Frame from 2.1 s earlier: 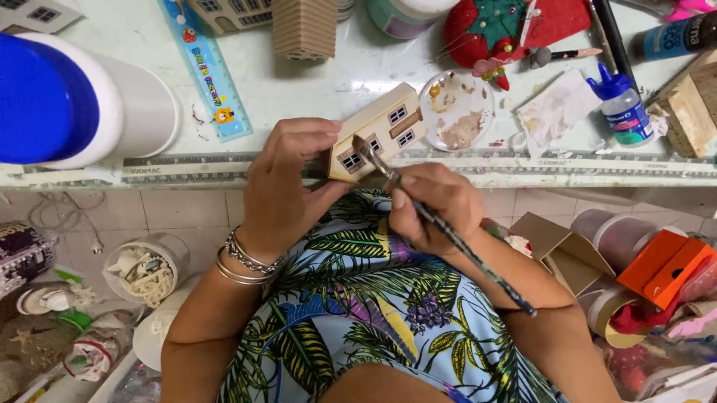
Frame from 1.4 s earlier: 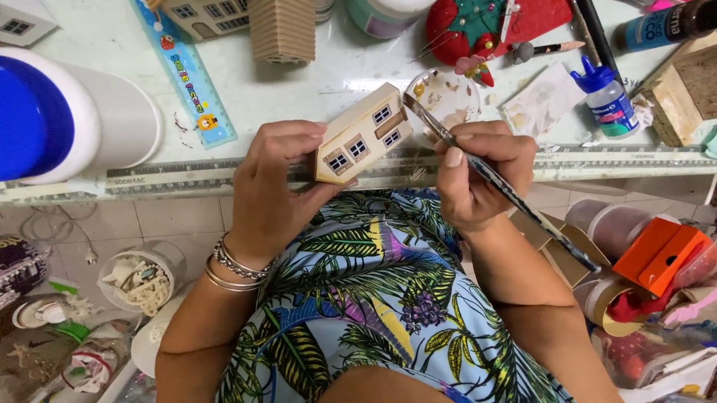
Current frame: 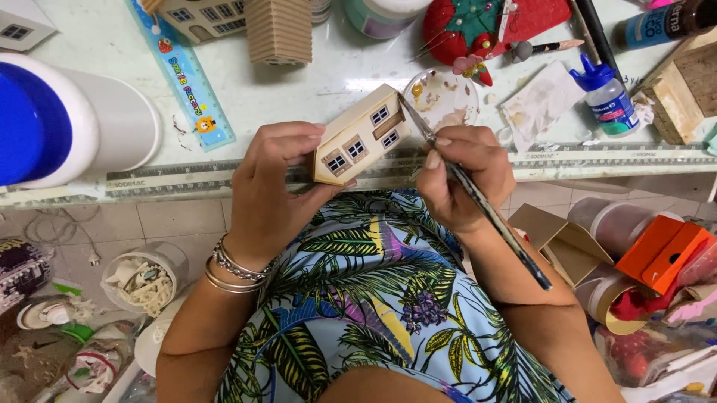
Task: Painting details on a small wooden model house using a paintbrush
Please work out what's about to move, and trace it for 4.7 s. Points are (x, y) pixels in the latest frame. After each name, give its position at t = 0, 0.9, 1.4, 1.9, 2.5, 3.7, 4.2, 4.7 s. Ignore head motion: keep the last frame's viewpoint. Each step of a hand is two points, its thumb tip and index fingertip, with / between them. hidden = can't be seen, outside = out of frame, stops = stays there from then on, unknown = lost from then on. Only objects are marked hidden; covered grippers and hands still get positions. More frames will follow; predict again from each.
long dark paintbrush: (474, 191) (496, 192) (484, 189) (489, 191) (483, 187) (495, 205) stops
right hand: (436, 154)/(446, 147) (455, 157)/(468, 151) (441, 153)/(451, 147) (444, 154)/(456, 149) (439, 152)/(452, 146) (451, 172)/(459, 165) (456, 176)/(465, 173) (454, 175)/(463, 172)

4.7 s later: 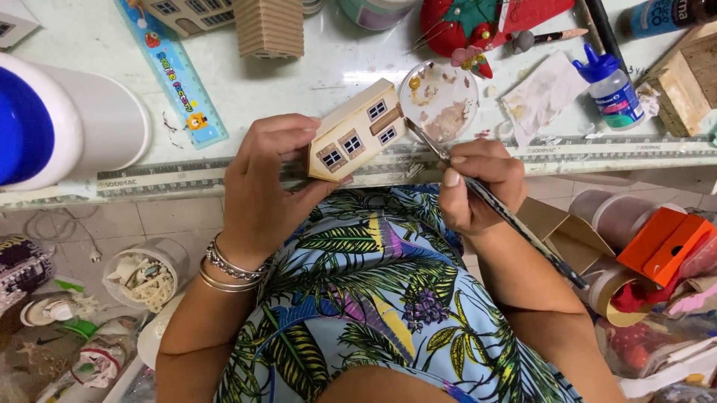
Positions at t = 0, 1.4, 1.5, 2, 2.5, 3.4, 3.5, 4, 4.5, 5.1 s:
small cream wooden model house with brown shutters: (355, 130) (326, 139) (328, 136) (329, 161) (331, 158) (334, 153) stops
long dark paintbrush: (495, 204) (417, 182) (415, 180) (472, 230) (421, 257) (420, 261) (420, 261) (441, 261) stops
left hand: (349, 179)/(307, 135) (302, 174)/(285, 94) (346, 248)/(289, 91) (340, 213)/(311, 120) (331, 208)/(310, 119) (343, 194)/(301, 123) stops
right hand: (453, 172)/(462, 168) (374, 179)/(397, 162) (374, 180)/(394, 165) (412, 207)/(412, 202) (346, 231)/(364, 233) (382, 213)/(382, 211) (382, 216)/(383, 211) (390, 214)/(393, 208) (392, 213)/(393, 208) (392, 208)/(393, 206)

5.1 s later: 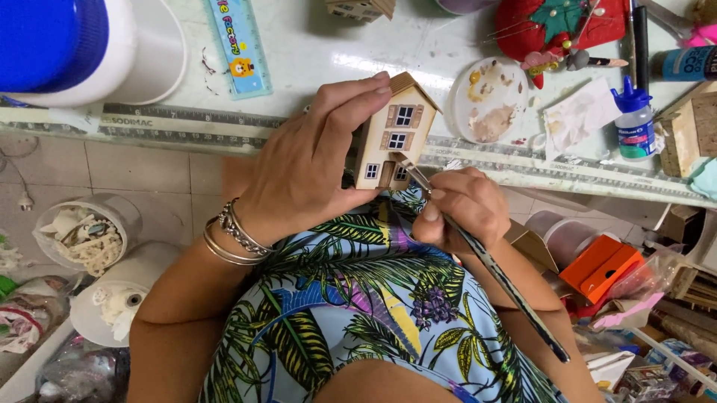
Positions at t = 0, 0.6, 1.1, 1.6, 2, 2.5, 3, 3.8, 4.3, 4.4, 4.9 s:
long dark paintbrush: (481, 256) (602, 223) (565, 162) (564, 157) (569, 254) (476, 276) (474, 275) (480, 266) (480, 268) (480, 268) (489, 274)
left hand: (386, 180)/(381, 93) (391, 181)/(382, 91) (385, 170)/(380, 94) (391, 174)/(378, 92) (400, 167)/(377, 88) (406, 169)/(347, 116) (407, 168)/(351, 116) stops
right hand: (434, 200)/(430, 199) (544, 166)/(543, 172) (535, 118)/(542, 108) (530, 110)/(539, 103) (523, 200)/(512, 204) (431, 225)/(440, 220) (420, 218)/(427, 208) (433, 209)/(438, 203) (431, 211)/(436, 204) (431, 210)/(437, 204) (447, 218)/(450, 213)

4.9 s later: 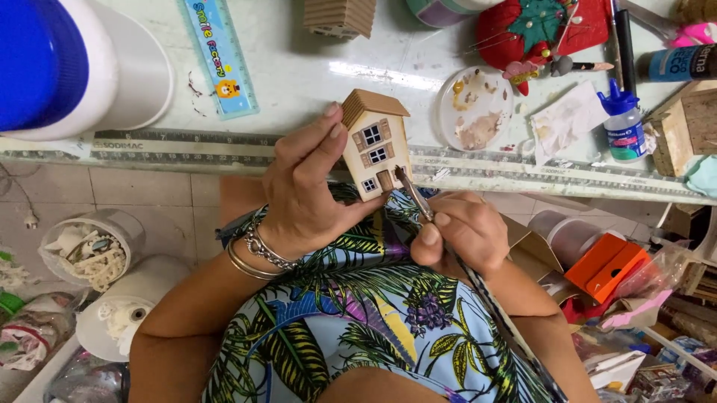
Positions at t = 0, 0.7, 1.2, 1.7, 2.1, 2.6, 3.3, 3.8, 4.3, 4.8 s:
long dark paintbrush: (477, 282) (465, 249) (465, 253) (597, 182) (601, 135) (597, 134) (601, 149) (577, 187) (469, 246) (461, 247)
left hand: (395, 173)/(335, 131) (397, 173)/(351, 126) (398, 175)/(352, 128) (399, 182)/(352, 119) (397, 176)/(349, 114) (398, 178)/(351, 113) (399, 177)/(350, 112) (393, 186)/(347, 112) (395, 175)/(358, 120) (393, 174)/(356, 120)
right hand: (433, 228)/(438, 222) (423, 208)/(430, 201) (423, 208)/(427, 200) (544, 147)/(549, 144) (549, 106)/(550, 102) (541, 105)/(541, 99) (546, 112)/(548, 110) (547, 152)/(556, 145) (432, 203)/(433, 200) (428, 203)/(428, 198)

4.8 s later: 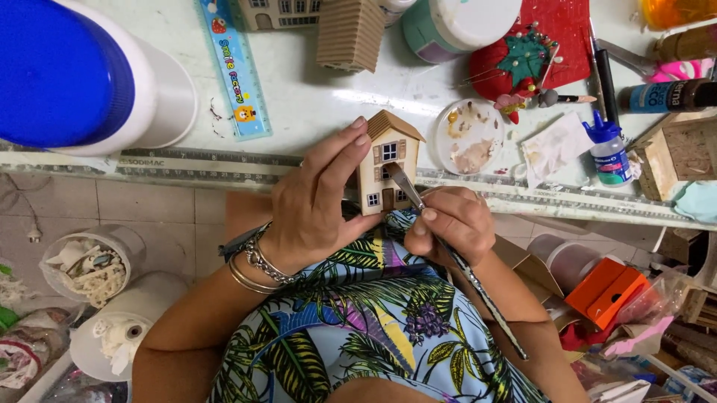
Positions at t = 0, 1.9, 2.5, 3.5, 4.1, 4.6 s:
long dark paintbrush: (458, 262) (644, 88) (624, 245) (476, 277) (451, 255) (453, 259)
right hand: (427, 220)/(427, 215) (700, 58)/(677, 86) (600, 195)/(603, 198) (444, 239)/(448, 237) (418, 217)/(431, 214) (419, 220)/(433, 219)

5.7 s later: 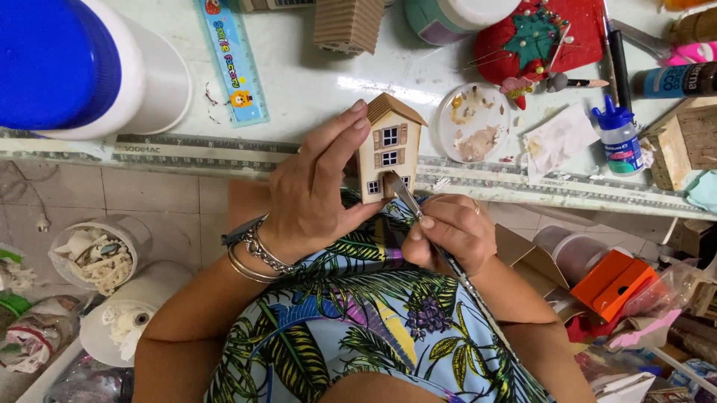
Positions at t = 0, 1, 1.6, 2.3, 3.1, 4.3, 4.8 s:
long dark paintbrush: (467, 284) (467, 293) (514, 274) (465, 289) (457, 294) (493, 286) (494, 283)
left hand: (398, 177)/(362, 125) (399, 182)/(362, 126) (402, 180)/(364, 126) (383, 175)/(361, 128) (382, 180)/(362, 130) (406, 175)/(365, 127) (405, 175)/(365, 126)
right hand: (419, 227)/(424, 225) (418, 238)/(424, 232) (464, 235)/(463, 232) (403, 235)/(402, 229) (398, 236)/(405, 226) (437, 231)/(439, 230) (434, 228)/(433, 227)

